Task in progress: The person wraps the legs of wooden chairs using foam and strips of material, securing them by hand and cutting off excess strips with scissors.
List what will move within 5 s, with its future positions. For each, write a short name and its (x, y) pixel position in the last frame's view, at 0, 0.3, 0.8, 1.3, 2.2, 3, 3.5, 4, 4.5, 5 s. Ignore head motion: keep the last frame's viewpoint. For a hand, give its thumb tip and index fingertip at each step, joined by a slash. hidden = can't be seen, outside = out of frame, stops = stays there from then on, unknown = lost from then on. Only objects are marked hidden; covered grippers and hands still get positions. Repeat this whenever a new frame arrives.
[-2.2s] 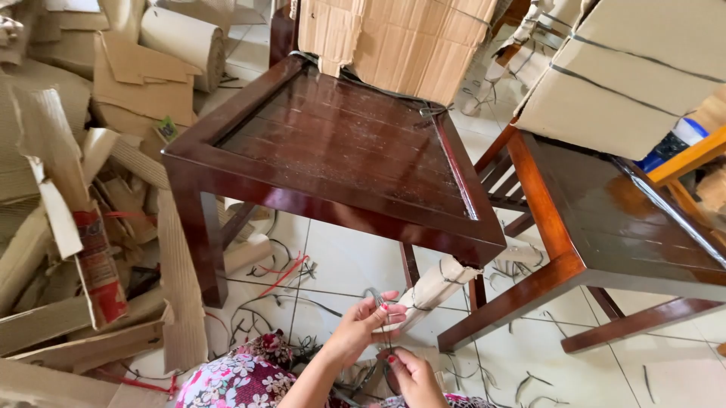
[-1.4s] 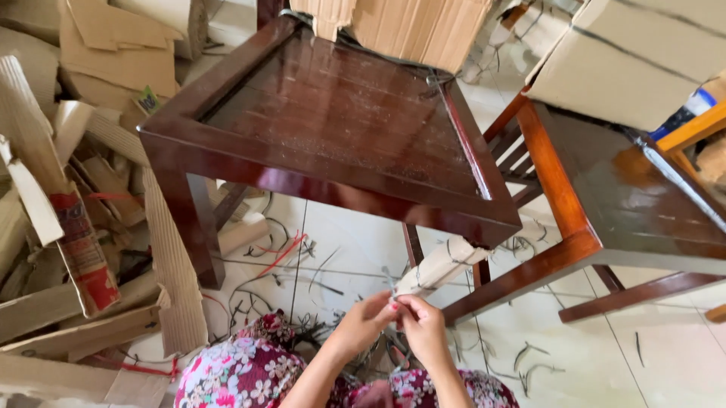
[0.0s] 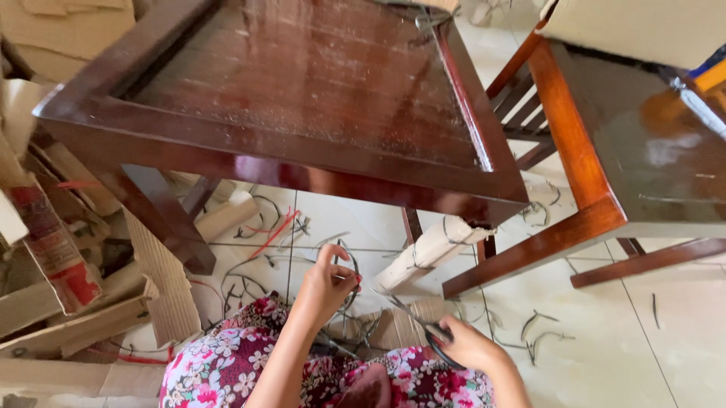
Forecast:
black-handled scissors: (420, 322) (420, 339) (403, 323) (388, 330) (416, 309) (342, 351) stops
dark tying strip: (351, 263) (365, 277) (354, 243) (363, 260) (352, 245) (358, 248) (359, 266) (360, 274) (377, 275) (369, 276)
left hand: (353, 278)/(345, 264) (359, 300)/(372, 277) (348, 298)/(364, 255) (349, 314)/(369, 266) (348, 310)/(362, 259) (354, 299)/(359, 254) (345, 295)/(366, 264) (362, 302)/(374, 288) (364, 290)/(359, 311) (359, 290)/(360, 307)
right hand: (431, 337)/(437, 342) (440, 359)/(422, 339) (416, 343)/(405, 343) (402, 321)/(406, 352) (423, 316)/(417, 323) (369, 299)/(363, 290) (364, 304)/(363, 284) (370, 293)/(368, 290) (399, 260)/(389, 256) (380, 269)/(374, 265)

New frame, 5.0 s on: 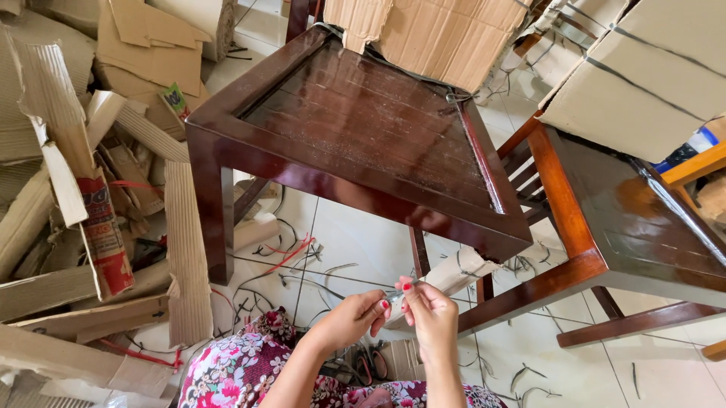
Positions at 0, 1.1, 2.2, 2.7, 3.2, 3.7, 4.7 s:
black-handled scissors: (365, 357) (365, 357) (366, 345) (368, 349) (409, 345) (396, 323) (397, 332)
dark tying strip: (394, 294) (423, 297) (366, 283) (372, 273) (377, 274) (367, 288) (363, 289)
left hand: (383, 305)/(383, 321) (364, 301)/(375, 316) (352, 288)/(360, 296) (351, 293)/(368, 276) (367, 290)/(371, 282) (371, 293)/(369, 289) (368, 293)/(370, 289)
right hand: (404, 288)/(398, 285) (495, 290)/(492, 289) (372, 368)/(382, 378) (372, 368)/(380, 358) (410, 389)/(402, 373) (401, 336)/(392, 353) (398, 358)/(391, 367)

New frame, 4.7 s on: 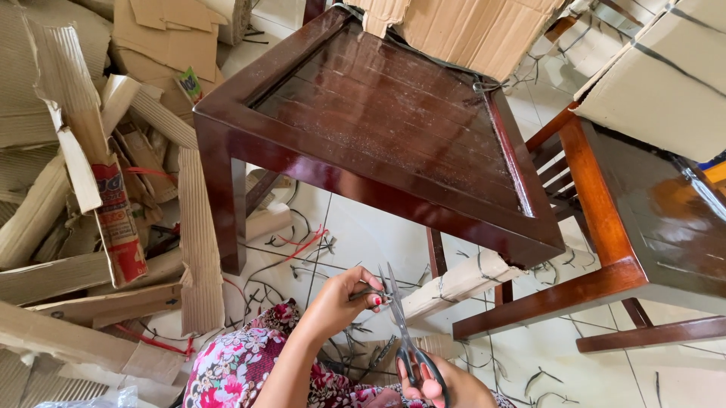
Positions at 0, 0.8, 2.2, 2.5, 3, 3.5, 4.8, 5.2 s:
black-handled scissors: (406, 339) (407, 342) hidden (355, 315) stops
dark tying strip: (372, 292) (372, 294) (438, 352) (437, 337) (449, 324) (433, 358) (440, 305) (420, 304)
left hand: (377, 296)/(379, 293) (376, 298)/(378, 294) (406, 328)/(422, 338) (389, 303)/(402, 311) (399, 310)/(400, 313) (415, 312)/(425, 316) (395, 284)/(386, 269) (392, 292)/(399, 293)
right hand: (406, 366)/(399, 375) (411, 365)/(403, 379) (448, 380)/(445, 353) (482, 358)/(479, 347) (499, 345)/(497, 341) (473, 390)/(465, 382) (462, 312)/(460, 306) (442, 308)/(437, 309)

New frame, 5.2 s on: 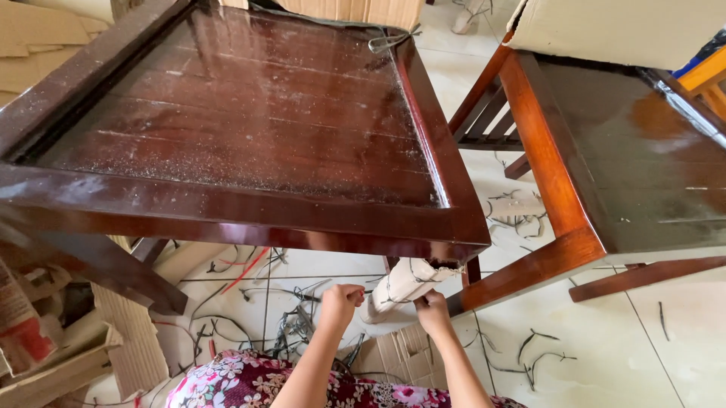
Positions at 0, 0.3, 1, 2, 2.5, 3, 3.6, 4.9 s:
dark tying strip: (388, 296) (377, 312) (381, 330) (377, 323) (375, 325) (373, 323) stops
left hand: (354, 292)/(363, 290) (337, 327)/(339, 331) (376, 334)/(387, 327) (366, 328)/(373, 311) (374, 337)/(383, 343) (352, 321)/(362, 318) (356, 302)/(358, 298) (372, 314)/(372, 310)
right hand: (414, 295)/(410, 296) (406, 320)/(401, 311) (397, 349)/(393, 346) (384, 328)/(380, 330) (384, 334)/(379, 338) (390, 336)/(385, 332) (394, 329)/(387, 334) (376, 338)/(375, 341)

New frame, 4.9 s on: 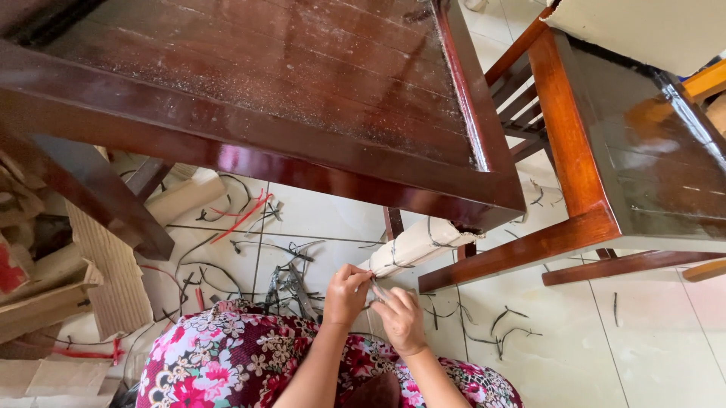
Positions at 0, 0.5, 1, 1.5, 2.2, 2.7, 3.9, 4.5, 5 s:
black-handled scissors: (301, 295) (301, 295) (301, 295) (301, 295) (301, 295) hidden (395, 318) stops
dark tying strip: (373, 281) (377, 278) (373, 280) (371, 277) (354, 281) (361, 279) (358, 297) (357, 311) (380, 312)
left hand: (370, 277)/(370, 274) (372, 280)/(372, 277) (370, 281)/(371, 276) (341, 260)/(346, 258) (356, 281)/(360, 282) (353, 282)/(367, 278) (346, 291)/(359, 296) (348, 337)/(341, 329) (362, 323)/(372, 323)
right hand: (374, 301)/(373, 303) (380, 283)/(383, 282) (378, 290)/(376, 283) (404, 288)/(400, 283) (347, 340)/(354, 344) (358, 317)/(358, 314) (400, 324)/(396, 337) (412, 339)/(417, 335) (387, 330)/(384, 316)

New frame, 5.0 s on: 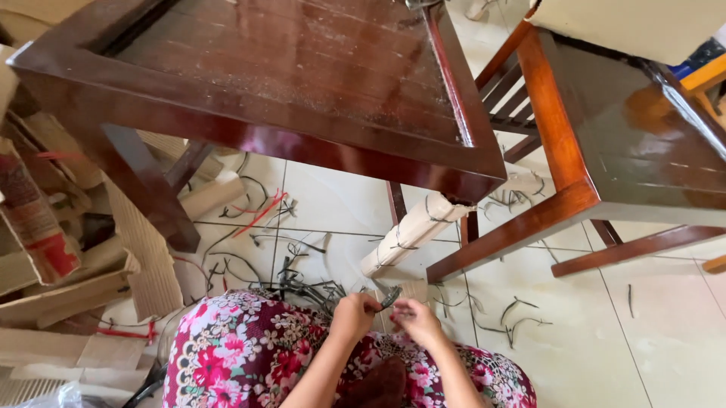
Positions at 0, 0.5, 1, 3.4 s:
dark tying strip: (388, 299) (382, 302) (403, 293) hidden
left hand: (371, 309)/(381, 309) (351, 320)/(358, 315) (378, 301)/(379, 299) (355, 261)/(366, 256)
right hand: (395, 315)/(392, 304) (415, 302)/(407, 302) (440, 290)/(433, 290) (392, 235)/(418, 234)

